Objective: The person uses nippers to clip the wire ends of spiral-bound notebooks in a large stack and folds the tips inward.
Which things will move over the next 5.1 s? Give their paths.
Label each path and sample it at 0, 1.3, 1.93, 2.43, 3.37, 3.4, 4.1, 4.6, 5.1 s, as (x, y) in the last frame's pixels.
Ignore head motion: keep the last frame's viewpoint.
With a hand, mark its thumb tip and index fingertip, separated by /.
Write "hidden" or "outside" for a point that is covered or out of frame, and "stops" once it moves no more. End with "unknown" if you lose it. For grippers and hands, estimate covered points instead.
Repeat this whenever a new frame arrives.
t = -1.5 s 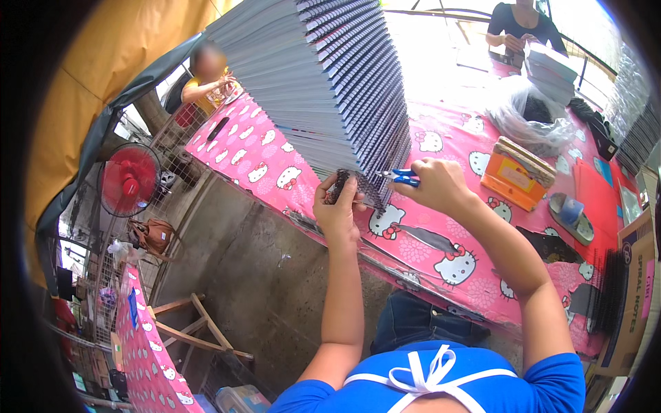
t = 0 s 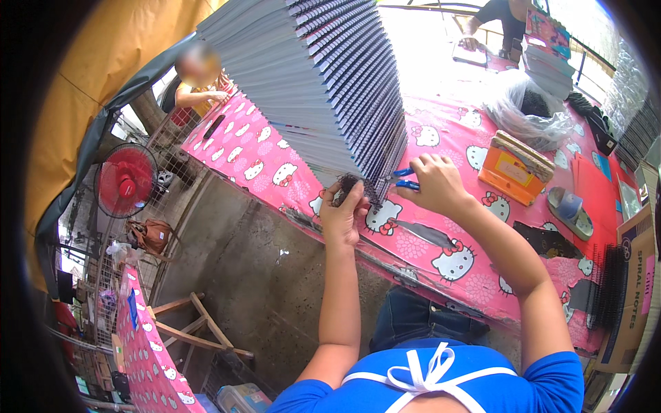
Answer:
blue-handled nippers: (402, 179) (390, 176) (395, 177) (394, 182) (395, 189) (397, 188) (400, 189) (400, 193) (400, 196)
bunch of black wire clippings: (346, 189) (353, 190) (351, 191) (355, 194) (355, 196) (356, 196) (358, 201) (356, 204) (359, 206)
left hand: (359, 185)/(344, 182) (370, 185)/(350, 181) (366, 185)/(350, 183) (370, 191)/(352, 187) (367, 194)/(351, 188) (367, 194)/(351, 189) (376, 199)/(355, 193) (372, 202)/(352, 198) (378, 205)/(354, 198)
right hand: (397, 191)/(416, 170) (392, 189)/(414, 168) (394, 187)/(415, 166) (393, 193)/(413, 171) (394, 201)/(417, 186) (395, 201)/(418, 185) (397, 197)/(416, 179) (396, 202)/(418, 183) (399, 207)/(418, 187)

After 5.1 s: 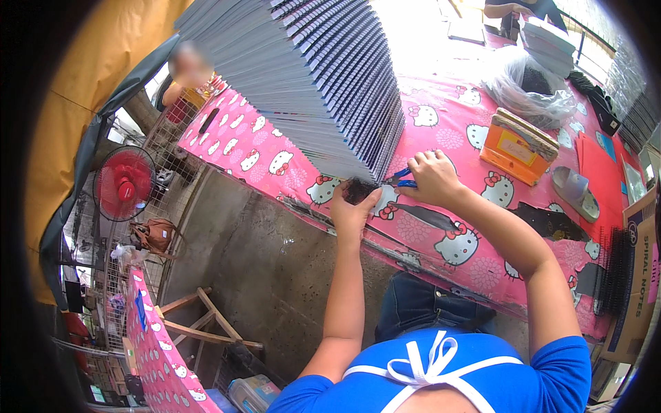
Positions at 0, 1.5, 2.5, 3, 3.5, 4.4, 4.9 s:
blue-handled nippers: (399, 179) (467, 175) (476, 168) (475, 178) (470, 176) (382, 33) outside
bunch of black wire clippings: (357, 191) (386, 205) (412, 149) (536, 69) hidden hidden hidden
left hand: (376, 189)/(351, 183) (401, 213)/(381, 192) (410, 136)/(413, 142) (539, 56)/(538, 63) (514, 49)/(498, 49) unknown
right hand: (398, 190)/(417, 169) (469, 163)/(457, 192) (485, 149)/(461, 171) (473, 157)/(456, 173) (468, 156)/(453, 174) (389, 47)/(392, 37) outside

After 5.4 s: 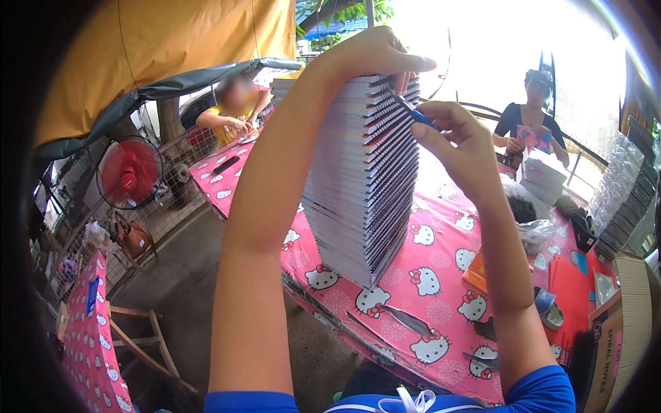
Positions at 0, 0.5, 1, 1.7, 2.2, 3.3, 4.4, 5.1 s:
blue-handled nippers: (416, 115) (401, 131) (406, 146) (411, 146) (419, 147) (411, 158) (406, 178) (398, 182)
left hand: (437, 71)/(396, 86) (441, 85)/(401, 99) (437, 86)/(402, 101) (426, 101)/(394, 112) (425, 98)/(395, 107) (429, 103)/(408, 106) (426, 98)/(416, 98) (428, 88)/(420, 86)
right hand: (413, 125)/(419, 111) (416, 128)/(405, 133) (423, 128)/(400, 150) (402, 158)/(416, 142) (413, 163)/(425, 143) (411, 170)/(420, 159) (398, 186)/(409, 169) (406, 186)/(403, 189)

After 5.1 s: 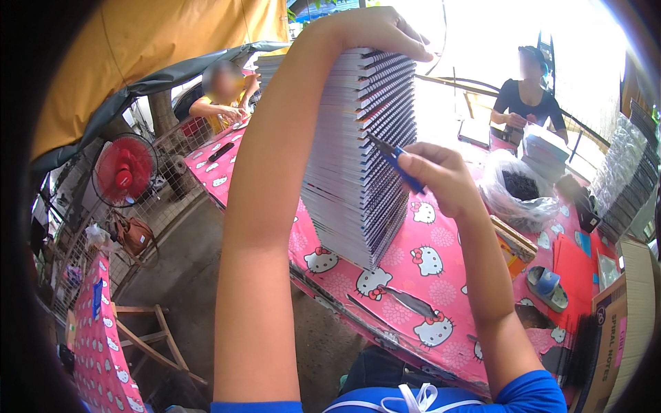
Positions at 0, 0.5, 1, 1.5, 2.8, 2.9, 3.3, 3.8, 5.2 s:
blue-handled nippers: (393, 158) (402, 158) (401, 162) (406, 172) (394, 185) (394, 198) (398, 197) (388, 201) (387, 214)
left hand: (420, 59)/(412, 58) (417, 58)/(413, 57) (419, 59)/(413, 56) (417, 58)/(412, 57) (427, 59)/(421, 51) (424, 56)/(417, 52) (419, 56)/(415, 55) outside (305, 226)/(309, 221)
right hand: (402, 162)/(399, 166) (396, 169)/(409, 149) (394, 183)/(413, 150) (397, 187)/(408, 164) (394, 197)/(396, 183) (407, 184)/(390, 198) (387, 205)/(397, 185) (380, 208)/(392, 188) (387, 221)/(390, 209)

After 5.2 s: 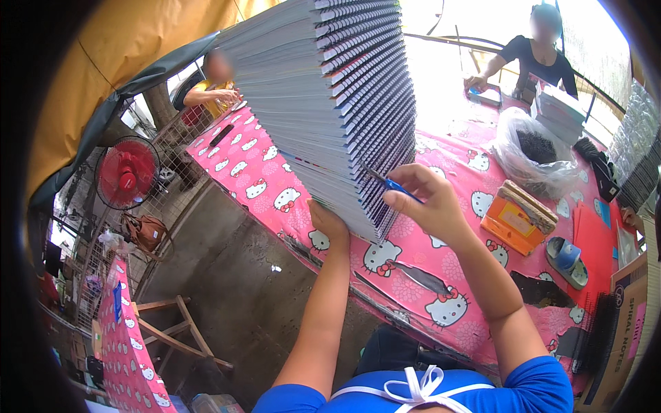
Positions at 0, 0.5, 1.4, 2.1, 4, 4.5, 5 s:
blue-handled nippers: (389, 184) (391, 189) (395, 204) (395, 203) (396, 206) (395, 208) (401, 213)
right hand: (388, 192)/(393, 178) (387, 200)/(392, 181) (400, 198)/(395, 198) (387, 215)/(395, 195) (393, 216)/(401, 190) (394, 216)/(407, 193) (398, 225)/(407, 199)

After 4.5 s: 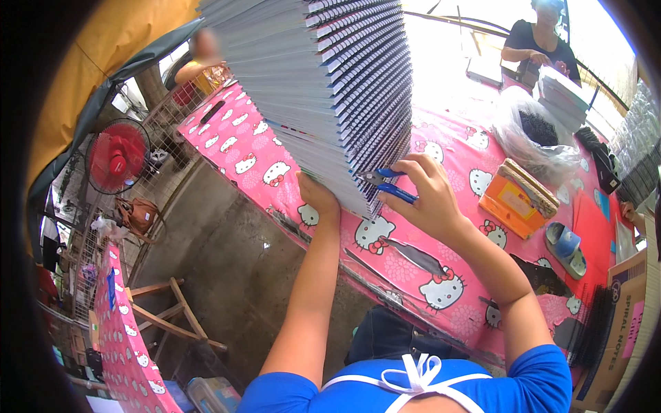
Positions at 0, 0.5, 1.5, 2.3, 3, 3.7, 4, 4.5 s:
blue-handled nippers: (387, 183) (393, 188) (385, 193) (389, 194) (395, 198) (390, 213) (399, 201) (393, 210)
right hand: (386, 191)/(400, 167) (390, 201)/(400, 173) (386, 201)/(393, 191) (387, 206)/(399, 182) (390, 208)/(397, 189) (389, 200)/(391, 208) (397, 214)/(403, 189) (393, 207)/(397, 207)

